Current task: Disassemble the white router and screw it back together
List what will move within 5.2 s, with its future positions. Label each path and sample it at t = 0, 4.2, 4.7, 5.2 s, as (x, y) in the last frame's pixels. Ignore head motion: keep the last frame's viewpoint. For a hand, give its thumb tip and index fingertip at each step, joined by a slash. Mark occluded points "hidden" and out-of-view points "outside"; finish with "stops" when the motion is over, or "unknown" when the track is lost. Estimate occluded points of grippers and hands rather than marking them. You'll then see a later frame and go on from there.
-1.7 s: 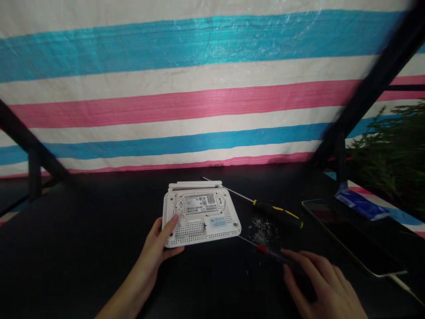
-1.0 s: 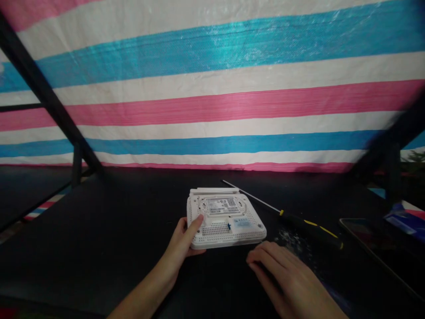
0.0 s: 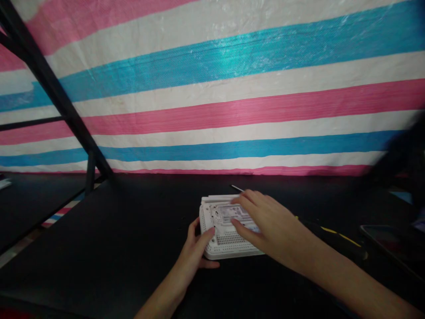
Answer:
white router housing: (232, 230) (227, 254) stops
white perforated router cover: (232, 229) (228, 255) stops

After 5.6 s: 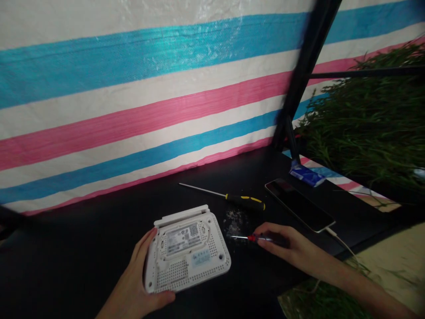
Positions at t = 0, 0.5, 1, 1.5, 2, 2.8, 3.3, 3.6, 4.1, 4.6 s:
white router housing: (187, 251) (179, 260) (177, 262) (176, 262) (175, 262) (180, 261) (183, 258) (183, 260) (185, 254) (188, 252)
white perforated router cover: (187, 253) (178, 263) (175, 265) (173, 266) (171, 267) (176, 265) (179, 263) (180, 264) (184, 255) (188, 249)
red-collared screwdriver: (259, 238) (260, 248) (256, 247) (252, 234) (250, 234) (253, 244) (252, 245) (253, 244) (251, 243) (254, 248)
right hand: (257, 234)/(253, 234) (261, 247)/(254, 246) (260, 248)/(249, 241) (255, 235)/(250, 237) (252, 231)/(259, 244) (262, 241)/(247, 242) (261, 244)/(245, 241) (256, 245)/(242, 242) (253, 247)/(242, 239) (254, 258)/(244, 241)

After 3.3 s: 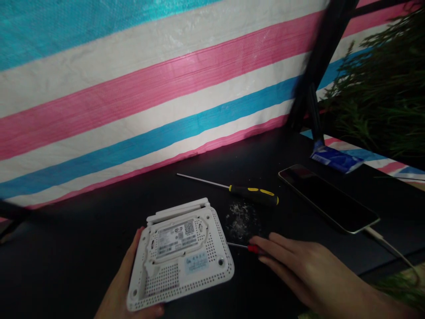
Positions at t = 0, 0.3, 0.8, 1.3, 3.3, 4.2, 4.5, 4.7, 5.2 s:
white router housing: (181, 255) (180, 257) (179, 254) (180, 254) (176, 263) stops
white perforated router cover: (181, 256) (180, 257) (179, 251) (179, 251) (167, 220) (155, 228) (150, 231) (149, 232) (147, 236)
blue fiber cable connector: hidden hidden hidden hidden (172, 196) (166, 199) (164, 200) stops
left hand: (160, 299)/(138, 232) (159, 307)/(130, 234) (136, 302)/(134, 232) (148, 303)/(140, 227) (119, 201)/(139, 195) (108, 196)/(132, 194) (98, 202)/(133, 196) (98, 202)/(133, 204) (98, 204)/(131, 209)
right hand: (273, 252)/(251, 244) (266, 251)/(247, 245) (262, 254)/(248, 241) (263, 266)/(251, 242) unknown

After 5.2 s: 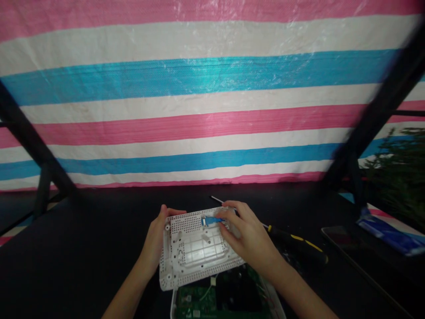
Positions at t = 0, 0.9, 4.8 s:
white perforated router cover: (201, 248) (176, 222) (208, 211)
blue fiber cable connector: (215, 220) (226, 244) hidden
left hand: (172, 202)/(184, 215) (132, 207)/(149, 204) unknown
right hand: (225, 222)/(217, 216) (235, 248)/(227, 245) unknown

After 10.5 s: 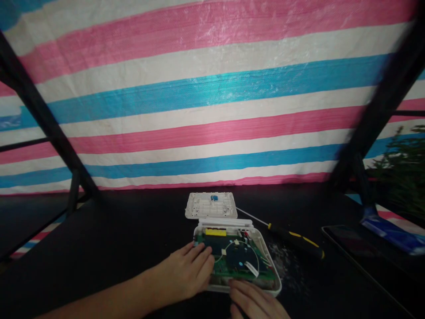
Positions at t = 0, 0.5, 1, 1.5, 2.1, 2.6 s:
red-collared screwdriver: hidden hidden (318, 236) (289, 239) (279, 238) (269, 236)
blue fiber cable connector: hidden (245, 289) hidden hidden (242, 279) (240, 279)
left hand: (212, 275)/(215, 261) (204, 285)/(215, 268) (205, 302)/(196, 231) (193, 288)/(196, 235) (203, 272)/(193, 214) (195, 281)/(194, 213)

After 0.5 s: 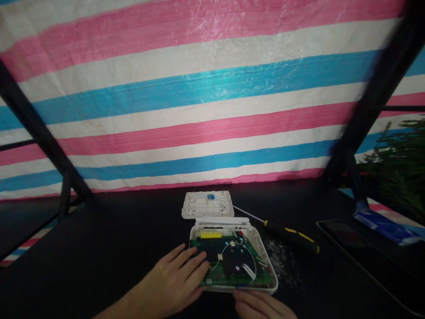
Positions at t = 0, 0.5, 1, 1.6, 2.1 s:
red-collared screwdriver: hidden (312, 232) (284, 236) (274, 235) (265, 234)
green circuit board: (227, 261) (224, 261) (223, 263) (222, 254) (221, 254)
blue fiber cable connector: (242, 288) hidden hidden (238, 278) (236, 278)
left hand: (201, 286)/(212, 268) (203, 303)/(193, 231) (191, 289)/(193, 235) (200, 273)/(189, 214) (192, 283)/(190, 213)

